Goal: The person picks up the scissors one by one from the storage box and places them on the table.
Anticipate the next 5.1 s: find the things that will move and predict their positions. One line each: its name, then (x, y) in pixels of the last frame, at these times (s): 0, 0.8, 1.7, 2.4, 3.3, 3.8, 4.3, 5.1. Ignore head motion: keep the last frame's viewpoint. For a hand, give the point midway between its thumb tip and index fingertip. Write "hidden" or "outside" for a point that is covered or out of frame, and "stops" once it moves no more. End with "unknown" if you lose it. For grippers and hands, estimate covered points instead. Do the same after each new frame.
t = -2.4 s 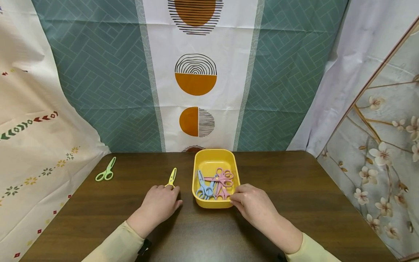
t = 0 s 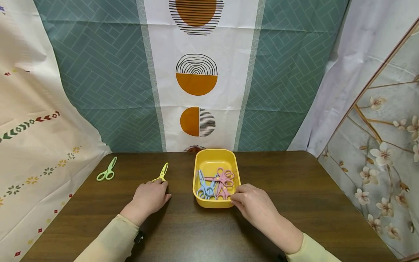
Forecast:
yellow scissors: (162, 175) (150, 170) (140, 168) (132, 166) (127, 165) stops
left hand: (164, 194) (155, 186) (144, 182) (138, 180) (133, 177) (132, 177) stops

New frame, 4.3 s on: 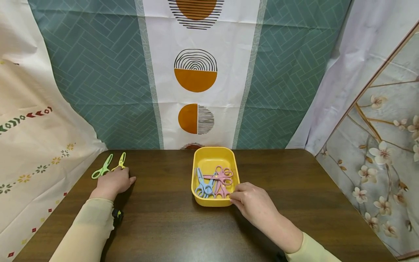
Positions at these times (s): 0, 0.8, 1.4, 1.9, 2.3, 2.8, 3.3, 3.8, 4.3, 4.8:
light blue scissors: (202, 183) (202, 183) (202, 183) (202, 183) (202, 183) (202, 183) (202, 183) (202, 183) (201, 176) (200, 170)
left hand: (128, 176) (126, 176) (133, 169) (147, 167) (159, 165) (177, 166) (193, 173) (209, 183) (211, 188) (210, 191)

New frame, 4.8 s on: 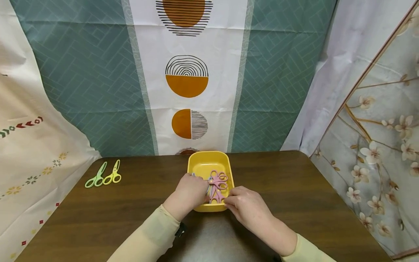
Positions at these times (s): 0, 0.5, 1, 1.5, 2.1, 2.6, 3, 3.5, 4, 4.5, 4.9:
light blue scissors: (194, 175) (193, 174) (194, 174) (194, 175) (194, 174) (196, 174) (203, 174) (205, 175) (207, 173) (208, 171) (204, 171)
left hand: (204, 196) (201, 195) (202, 195) (203, 196) (203, 194) (203, 191) (205, 188) (207, 187) (208, 185) (208, 184) (204, 184)

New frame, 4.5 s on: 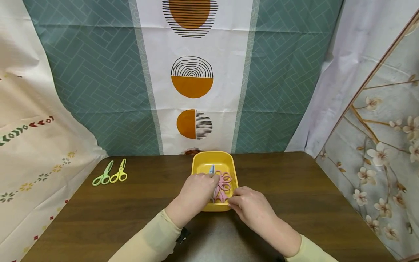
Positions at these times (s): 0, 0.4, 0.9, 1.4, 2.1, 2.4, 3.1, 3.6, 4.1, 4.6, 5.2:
light blue scissors: (212, 171) (209, 170) (205, 169) (194, 168) (181, 172) (179, 173) (176, 180) (176, 181) (177, 182) stops
left hand: (212, 183) (208, 183) (201, 185) (191, 183) (178, 185) (176, 187) (173, 191) (175, 195) (173, 198) (174, 200) (178, 205)

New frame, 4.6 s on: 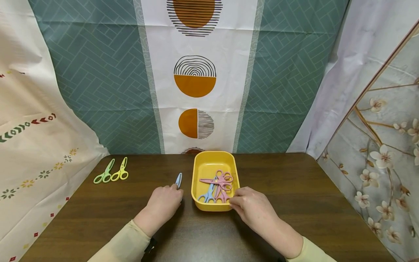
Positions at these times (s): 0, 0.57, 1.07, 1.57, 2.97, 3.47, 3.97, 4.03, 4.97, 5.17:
light blue scissors: (178, 182) (178, 184) (177, 185) (177, 185) (159, 175) (152, 172) (146, 168) (145, 167) (141, 165) (140, 165)
left hand: (175, 200) (179, 205) (178, 207) (180, 206) (164, 192) (158, 188) (152, 182) (152, 182) (147, 178) (146, 179)

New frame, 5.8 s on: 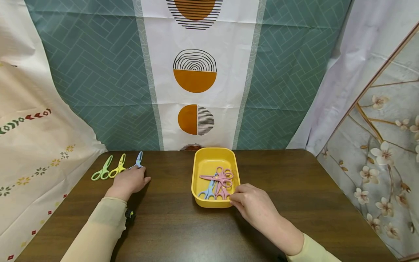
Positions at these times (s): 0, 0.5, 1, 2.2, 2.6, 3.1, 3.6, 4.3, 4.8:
left hand: (143, 176) (143, 177) (143, 177) (153, 167) (159, 165) (171, 164) (188, 169) (211, 183) (212, 187)

